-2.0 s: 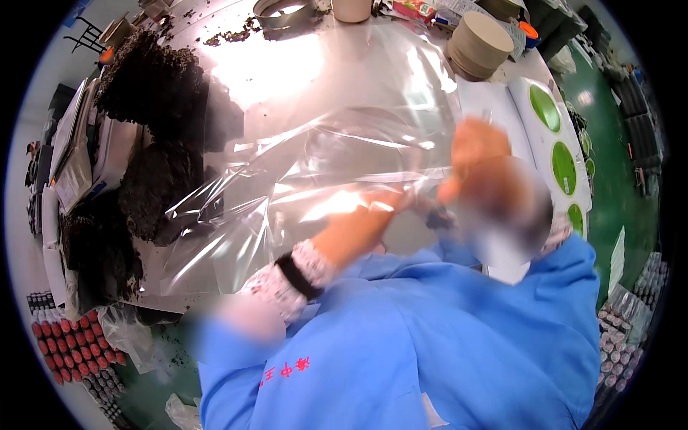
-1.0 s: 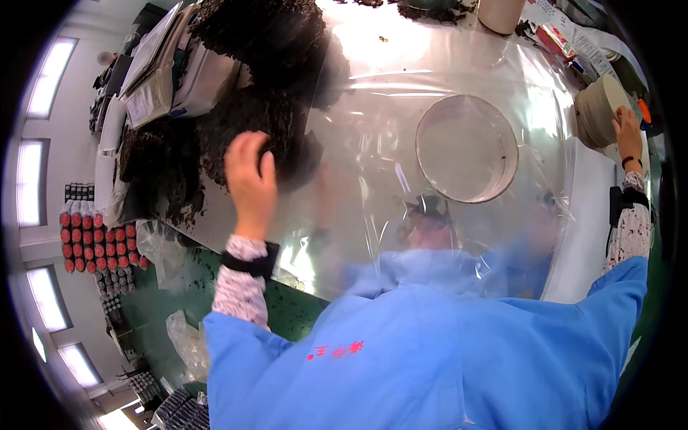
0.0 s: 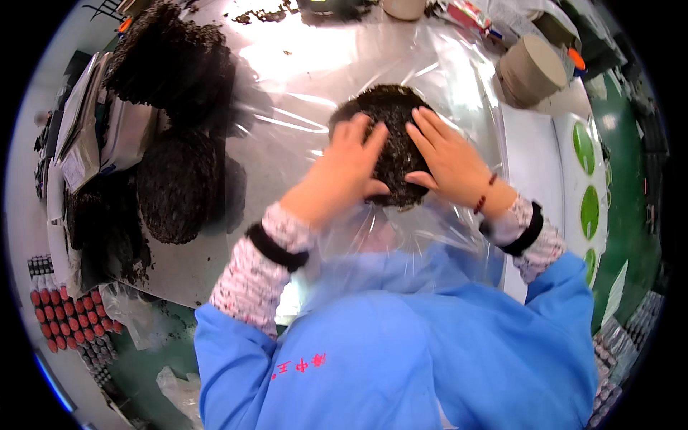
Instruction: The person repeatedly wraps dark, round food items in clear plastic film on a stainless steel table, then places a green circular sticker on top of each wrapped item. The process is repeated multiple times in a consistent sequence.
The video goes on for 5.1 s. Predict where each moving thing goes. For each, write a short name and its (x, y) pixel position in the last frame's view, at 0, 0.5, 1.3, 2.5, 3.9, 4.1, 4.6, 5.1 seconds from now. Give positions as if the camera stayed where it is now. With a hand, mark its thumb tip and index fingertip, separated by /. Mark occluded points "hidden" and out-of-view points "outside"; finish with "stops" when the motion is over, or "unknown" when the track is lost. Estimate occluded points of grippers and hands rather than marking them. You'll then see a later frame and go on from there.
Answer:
clear plastic film sheet: (376, 156) (386, 165) (386, 186) (386, 186) (386, 186) (386, 186) (421, 192) (394, 180)
dark round seaweed cake: (387, 145) (392, 169) (389, 172) hidden hidden hidden hidden hidden
dark round seaweed cake: (175, 185) (175, 185) (177, 185) (394, 167) (389, 167) (389, 167) (400, 166) (391, 167)
left hand: (382, 192)/(386, 127) (383, 212)/(375, 147) (183, 203)/(166, 183) (418, 178)/(404, 176) (415, 195)/(414, 148) (416, 198)/(415, 151) (416, 189)/(419, 146) (395, 185)/(400, 145)
right hand: (408, 176)/(409, 124) (402, 187)/(398, 154) (387, 224)/(417, 211) (413, 118)/(418, 115) (409, 171)/(414, 143) (432, 223)/(444, 193) (488, 239)/(478, 223) (396, 221)/(397, 192)

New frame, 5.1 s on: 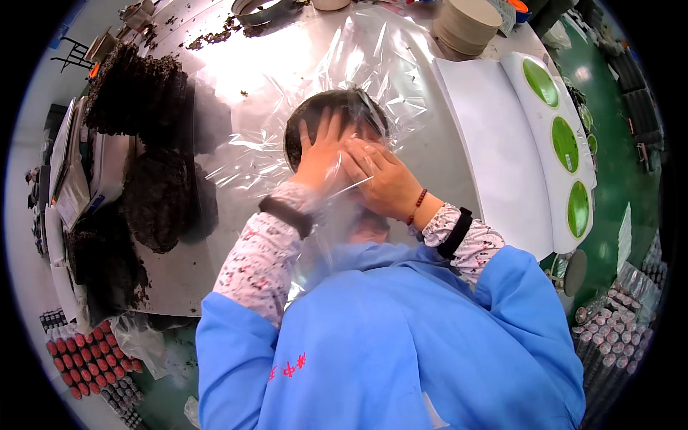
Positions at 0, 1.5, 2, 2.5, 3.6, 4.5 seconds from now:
round metal ring mold: (338, 141) (352, 163) (359, 171) (367, 167) stops
clear plastic film sheet: (333, 145) (333, 126) (316, 137) (331, 140) (366, 163) (372, 163)
dark round seaweed cake: (338, 140) (350, 159) (357, 168) (363, 162) (366, 163) (372, 163)
left hand: (351, 159)/(348, 121) (380, 184)/(367, 127) (380, 191)/(378, 174) (334, 176)/(336, 118) (379, 173)/(393, 151) (374, 188)/(391, 155)
right hand: (353, 189)/(345, 160) (418, 133)/(407, 131) (373, 174)/(357, 152) (380, 170)/(378, 154) (410, 129)/(404, 122) (472, 149)/(478, 129)

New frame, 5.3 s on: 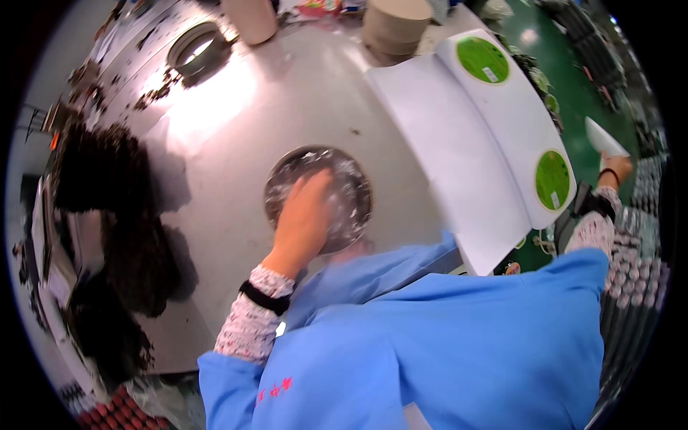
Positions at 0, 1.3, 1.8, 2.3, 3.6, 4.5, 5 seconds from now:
round metal ring mold: (318, 200) (314, 206) (311, 217) (269, 229) (242, 180) stops
clear plastic film sheet: (318, 200) (307, 208) (313, 226) (535, 17) (267, 187) (235, 194) (235, 194)
beige cardboard disc: hidden hidden hidden hidden hidden (259, 95) (245, 167)
dark round seaweed cake: (318, 200) (307, 208) (313, 226) (535, 17) hidden hidden hidden
green round sticker: (605, 140) (306, 210) (325, 235) (543, 16) hidden hidden hidden
left hand: (327, 207)/(329, 176) (271, 201)/(265, 187) (259, 207)/(281, 201) (243, 236)/(227, 216) (302, 313)/(290, 276) (165, 280)/(131, 263) (137, 284)/(118, 268)
right hand: (546, 112)/(546, 103) (314, 182)/(307, 145) (328, 199)/(318, 137) (423, 197)/(414, 173) (384, 201)/(374, 183) (307, 109)/(295, 102) (270, 171)/(252, 161)

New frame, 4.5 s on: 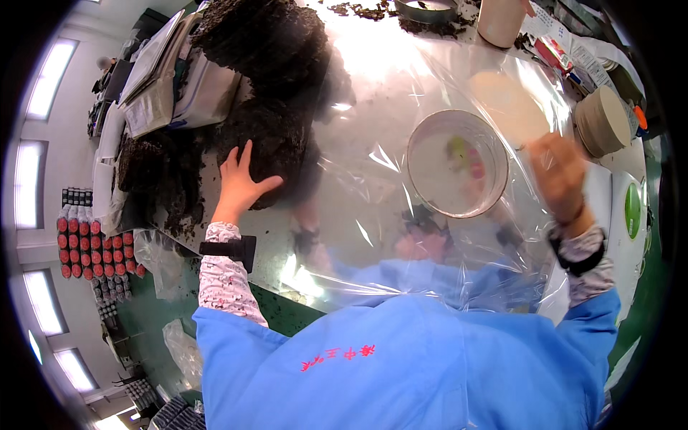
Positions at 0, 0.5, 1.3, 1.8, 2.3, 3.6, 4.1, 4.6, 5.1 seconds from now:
clear plastic film sheet: (441, 177) (441, 177) (453, 172) (457, 185) (461, 194) stops
beige cardboard disc: (510, 110) (458, 156) hidden hidden hidden hidden hidden hidden hidden
dark round seaweed cake: (261, 148) (264, 149) (453, 164) (459, 185) (457, 185) hidden hidden hidden hidden
dark round seaweed cake: hidden hidden (264, 155) (264, 155) (264, 151) (459, 182) (461, 182) (457, 182) (462, 183)
left hand: (275, 180)/(249, 142) (243, 165)/(233, 138) (438, 199)/(444, 136) (426, 230)/(416, 173) (274, 182)/(260, 156) (433, 176)/(422, 142) (486, 209)/(487, 167) (483, 216)/(489, 167) (483, 217)/(489, 168)
right hand: (537, 159)/(536, 146) (474, 178)/(470, 159) (462, 194)/(457, 153) (430, 213)/(425, 172) (460, 212)/(475, 213) (491, 137)/(495, 136) (484, 145)/(491, 144) (478, 138)/(488, 117) (512, 269)/(528, 244)

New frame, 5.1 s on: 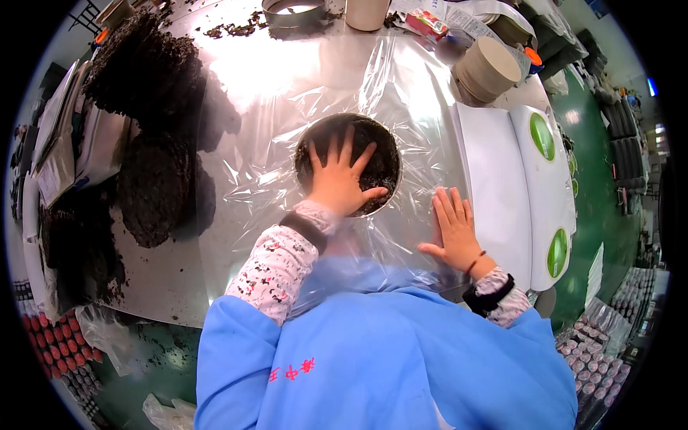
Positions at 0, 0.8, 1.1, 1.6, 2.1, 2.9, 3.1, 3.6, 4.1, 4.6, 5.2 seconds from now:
round metal ring mold: (348, 164) (348, 164) (348, 164) (341, 170) (351, 194) (358, 201) (358, 203) (357, 199) (358, 200) (348, 198) (348, 198)
clear plastic film sheet: (348, 170) (337, 166) (321, 174) (336, 137) (327, 163) (362, 203) (359, 204) (358, 202) (358, 201) (348, 198) (348, 198)
dark round seaweed cake: (348, 164) (340, 168) (344, 168) (340, 170) (350, 194) (358, 202) (358, 203) (357, 202) (358, 200) (348, 198) (348, 198)
left hand: (381, 190)/(372, 144) (357, 175)/(350, 139) (346, 284)/(343, 215) (350, 177)/(325, 127) (363, 218)/(364, 173) (369, 220)/(384, 193) (359, 217)/(369, 204) (358, 202)/(369, 180) (365, 208)/(383, 187) (361, 219)/(375, 182) unknown
right hand: (428, 227)/(435, 198) (349, 220)/(337, 185) (338, 226)/(338, 192) (380, 200)/(379, 190) (368, 193)/(347, 169) (371, 209)/(369, 180) (373, 205)/(369, 183) (362, 220)/(359, 204) (357, 160)/(368, 150) (528, 229)/(550, 217) (543, 254)/(547, 251)

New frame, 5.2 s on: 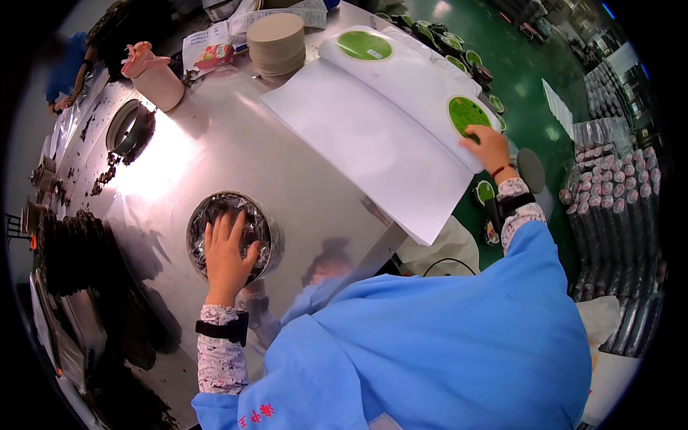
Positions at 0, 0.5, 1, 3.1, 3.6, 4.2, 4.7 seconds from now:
round metal ring mold: (231, 239) (231, 239) (231, 239) (221, 260) (223, 259) (215, 261) (202, 216)
clear plastic film sheet: (231, 239) (231, 239) (231, 239) outside hidden hidden hidden
clear plastic film sheet: hidden hidden hidden hidden hidden (320, 249) (224, 215)
dark round seaweed cake: (231, 239) (231, 239) (231, 239) outside hidden hidden hidden
green round sticker: (470, 118) (471, 120) (544, 32) outside hidden hidden hidden
right hand: (466, 137)/(469, 132) (461, 141)/(467, 140) (526, 48)/(532, 48) (365, 82)/(352, 90) (334, 268)/(335, 256) (323, 259)/(324, 250) (241, 236)/(250, 214)

